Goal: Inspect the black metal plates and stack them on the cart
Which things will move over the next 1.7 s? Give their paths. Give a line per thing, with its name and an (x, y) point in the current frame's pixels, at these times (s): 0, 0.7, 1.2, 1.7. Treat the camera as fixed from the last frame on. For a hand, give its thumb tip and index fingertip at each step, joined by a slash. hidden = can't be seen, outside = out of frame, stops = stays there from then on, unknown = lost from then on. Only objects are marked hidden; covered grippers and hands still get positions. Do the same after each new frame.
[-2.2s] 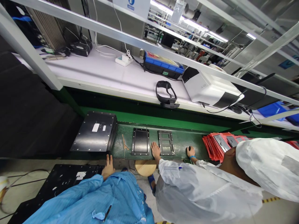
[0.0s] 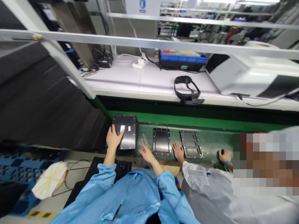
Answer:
black metal plate with white labels: (124, 131) (120, 132) (103, 129) (121, 130)
left hand: (123, 130)/(113, 125) (116, 132)/(113, 127) (122, 152)/(110, 136) (119, 134)/(116, 126)
right hand: (140, 149)/(140, 145) (120, 145)/(127, 131) (94, 158)/(109, 133) (120, 152)/(127, 136)

